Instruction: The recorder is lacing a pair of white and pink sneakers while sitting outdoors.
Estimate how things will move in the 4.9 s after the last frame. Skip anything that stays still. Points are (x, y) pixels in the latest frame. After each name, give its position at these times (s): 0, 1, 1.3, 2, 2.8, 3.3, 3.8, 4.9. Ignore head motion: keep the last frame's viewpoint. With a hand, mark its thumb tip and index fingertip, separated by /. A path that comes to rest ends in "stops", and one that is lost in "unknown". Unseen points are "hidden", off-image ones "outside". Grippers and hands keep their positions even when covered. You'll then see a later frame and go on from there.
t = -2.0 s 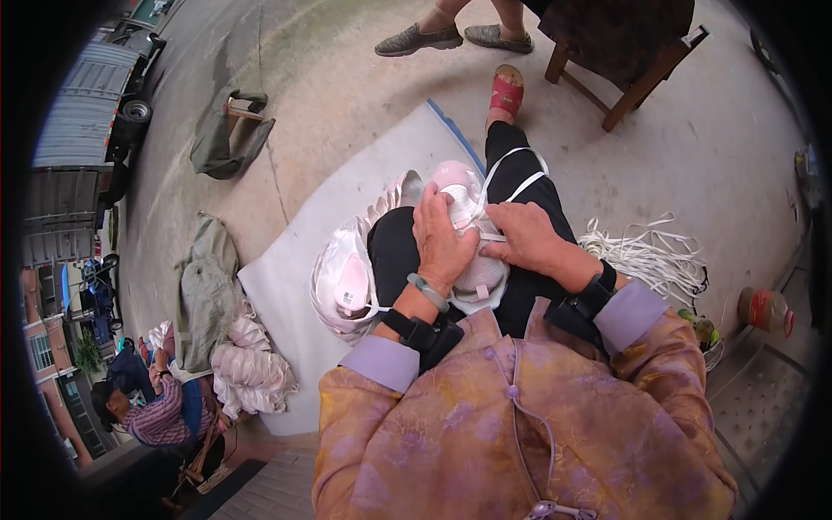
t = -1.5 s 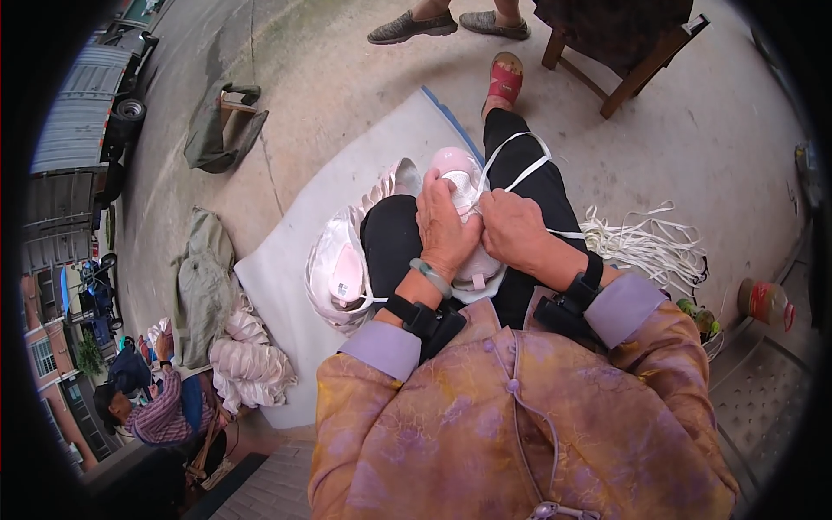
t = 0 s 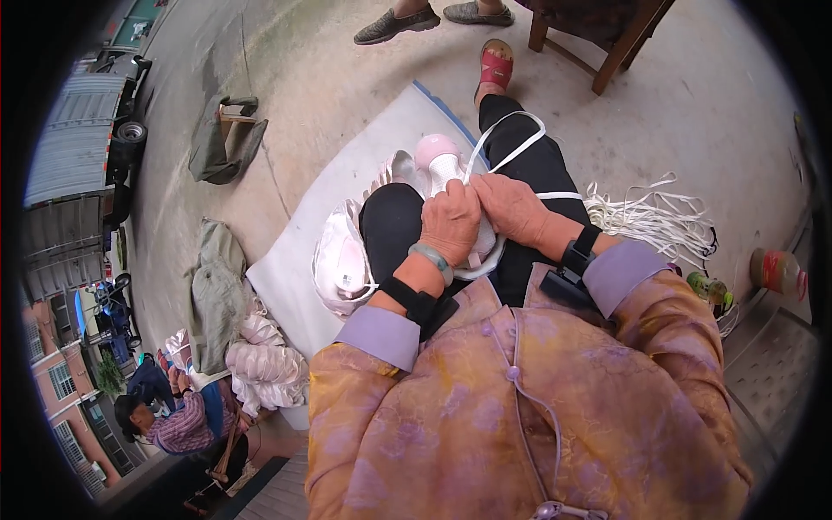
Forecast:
white shoelace: (468, 179) (438, 209) (449, 199) (449, 206) (439, 204) (453, 196) (447, 180) (492, 199)
left hand: (468, 203)/(465, 201) (255, 342)/(272, 345) (277, 381)/(302, 381) (241, 405)/(250, 415) (324, 223)/(318, 208) (396, 200)/(388, 176) (431, 199)/(421, 176) (506, 221)/(503, 236)
right hand: (483, 205)/(476, 194) (482, 176)/(479, 175) (507, 140)/(504, 134) (478, 201)/(480, 185) unknown

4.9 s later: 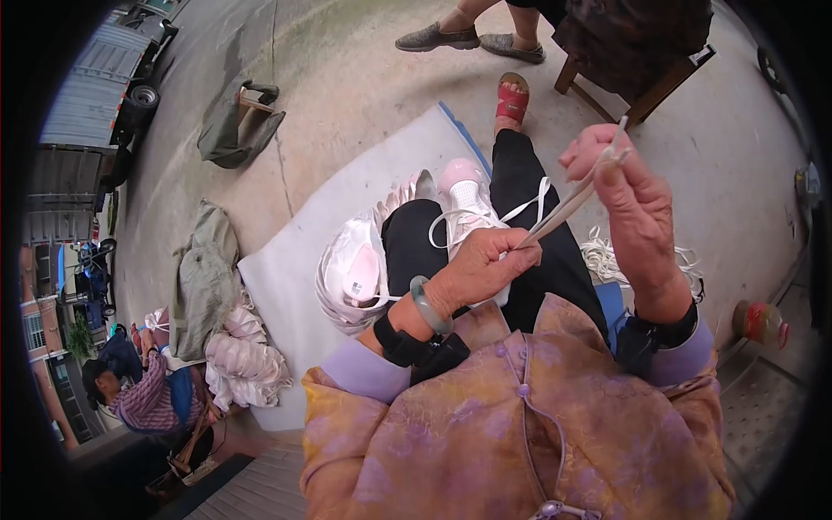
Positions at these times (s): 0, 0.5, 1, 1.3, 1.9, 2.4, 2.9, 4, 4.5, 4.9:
white and pink sneaker: (471, 221) (472, 226) (475, 228) (471, 229) (474, 237) stops
white shoelace: (533, 234) (572, 270) (523, 295) (528, 289) (512, 265) (520, 259) (524, 261) (510, 247) (508, 269) (511, 255)
left hand: (534, 255)/(528, 268) (502, 303)/(508, 298) (516, 313)/(514, 312) (517, 311)/(513, 308) (508, 302)/(501, 300) (520, 302)/(513, 301) (523, 301)/(524, 295) (543, 314)/(528, 324) (559, 385)/(573, 371) (566, 384)/(574, 372)
right hand: (614, 155)/(583, 159) (708, 130)/(700, 138) (476, 228)/(489, 210) (473, 233)/(469, 228) (461, 222)/(463, 216) (476, 202)/(485, 201) (466, 225)/(468, 221) (458, 194)/(467, 172) (509, 254)/(497, 247) (517, 265)/(507, 261)

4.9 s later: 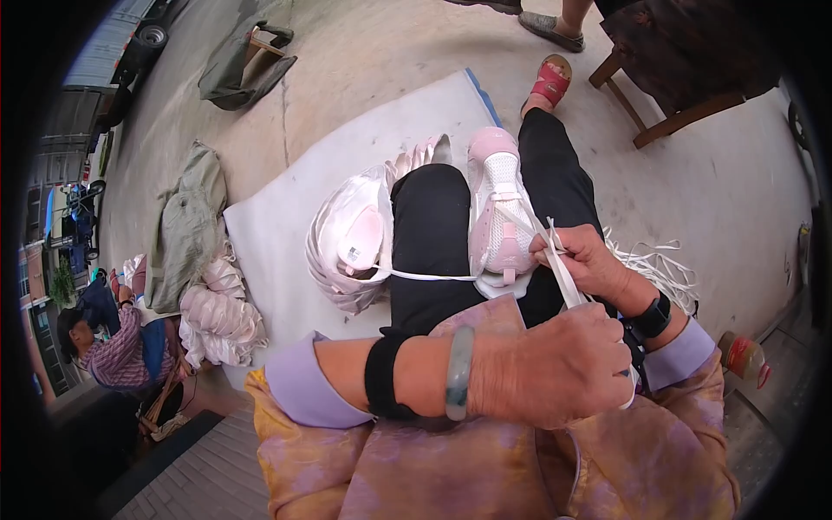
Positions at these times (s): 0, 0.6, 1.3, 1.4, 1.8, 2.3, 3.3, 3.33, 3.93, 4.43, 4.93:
white shoelace: (546, 247) (536, 244) (527, 203) (535, 209) (518, 206) (506, 207) (529, 226) (526, 228) (501, 214) (500, 206) (518, 196)
left hand: (592, 401)/(604, 390) (585, 414)/(577, 401) (563, 440)/(566, 420) (529, 434)/(535, 414) (341, 282)/(347, 260) (439, 239)/(453, 206) (212, 228)/(210, 229) (200, 225)/(198, 225) (323, 266)/(316, 273) (453, 215)/(451, 234) (455, 226)/(455, 225)
right hand: (542, 257)/(532, 250) (585, 278)/(569, 268) (630, 204)/(617, 186) (684, 227)/(671, 211) (703, 249)/(699, 244) (555, 230)/(547, 211) (779, 297)/(780, 294) (791, 293)/(792, 290) (589, 262)/(582, 272) (511, 197)/(510, 199) (530, 207)/(534, 212)

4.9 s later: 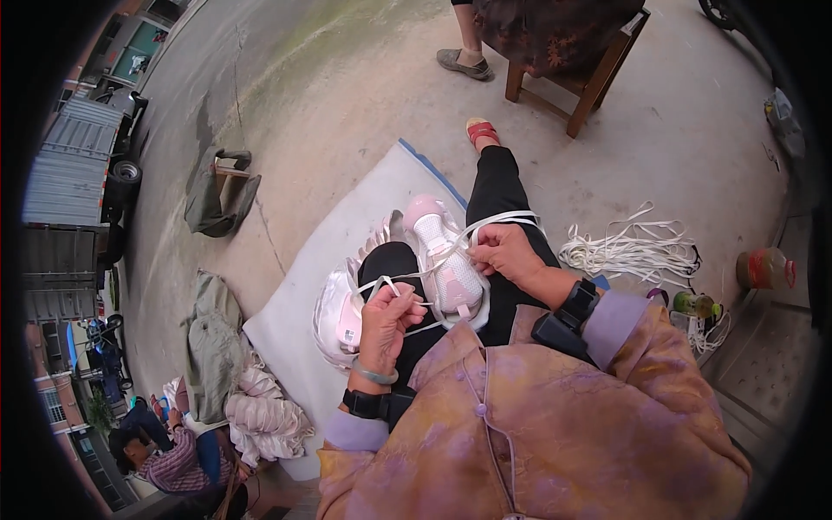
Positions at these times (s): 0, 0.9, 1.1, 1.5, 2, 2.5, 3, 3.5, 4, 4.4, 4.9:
white shoelace: (452, 247) (450, 253) (447, 254) (446, 256) (434, 255) (446, 252) (434, 258) (428, 259) (465, 263) (456, 265) (451, 264)
left hand: (408, 291)/(411, 290) (423, 290)/(422, 295) (426, 289)/(425, 290) (422, 267)/(420, 257) (421, 260)/(417, 251) (429, 260)/(417, 251) (447, 296)/(427, 266) (431, 287)/(429, 265) (444, 285)/(435, 265) (415, 261)/(408, 247) (425, 274)/(425, 262)
right hand: (468, 251)/(473, 253) (465, 244)/(469, 242) (459, 247)/(466, 244) (462, 280)/(457, 264) (457, 285)/(443, 262) (470, 252)/(461, 239) (447, 284)/(450, 280) (436, 276)/(439, 273) (653, 264)/(656, 264) (576, 269)/(570, 257) (491, 283)/(479, 266)

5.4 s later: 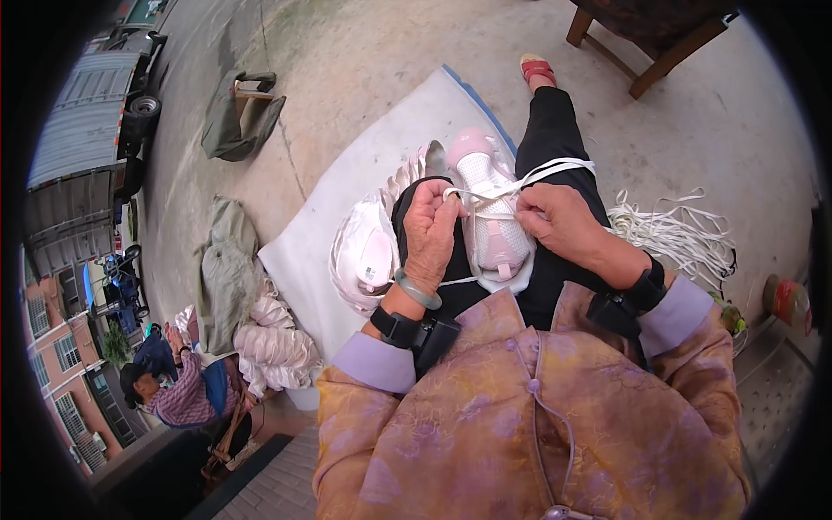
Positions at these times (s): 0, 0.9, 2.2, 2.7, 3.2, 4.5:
white shoelace: (494, 199) (503, 211) (519, 200) (519, 200) (517, 198) (490, 199)
left hand: (451, 199)/(454, 189) (477, 222)/(480, 204) (511, 216)/(506, 199) (512, 212)/(508, 203) (506, 205)/(500, 204) (470, 231)/(465, 207)
right hand: (521, 216)/(524, 213) (555, 241)/(560, 208) (525, 214)/(524, 195) (529, 217)/(517, 198) (526, 219)/(520, 197) (519, 170)/(512, 166)

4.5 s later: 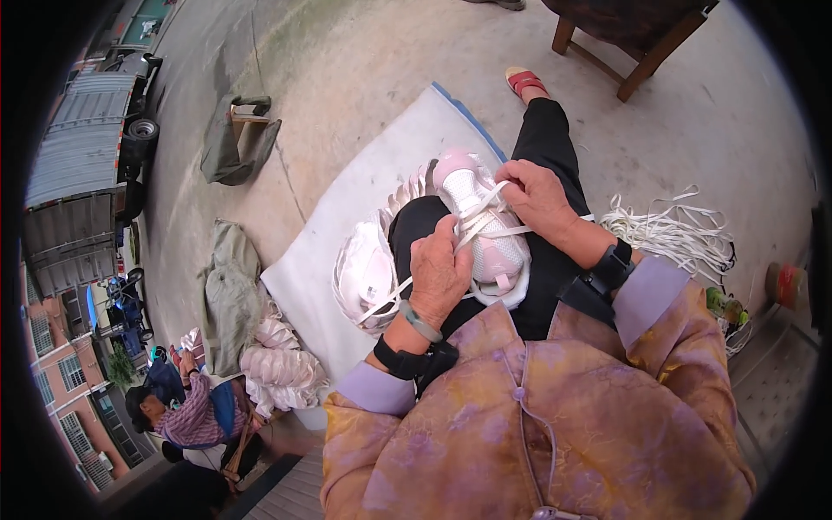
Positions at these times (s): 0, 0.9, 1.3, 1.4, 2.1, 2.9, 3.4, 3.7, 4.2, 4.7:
left hand: (463, 247)/(457, 223) (474, 250)/(481, 223) (466, 243)/(466, 220) (470, 248)/(476, 225) (396, 293)/(396, 266) (405, 284)/(409, 281) (406, 294)/(412, 289) (414, 300)/(420, 294) (413, 300)/(421, 285) (418, 294)/(424, 280)
right hand: (507, 184)/(501, 180) (496, 202)/(521, 205) (499, 211)/(521, 215) (502, 211)/(522, 215) (502, 206)/(509, 200) (510, 234)/(521, 229) (512, 236)/(521, 231) (514, 235)/(523, 231) (512, 235)/(520, 230) (524, 234)/(524, 231)

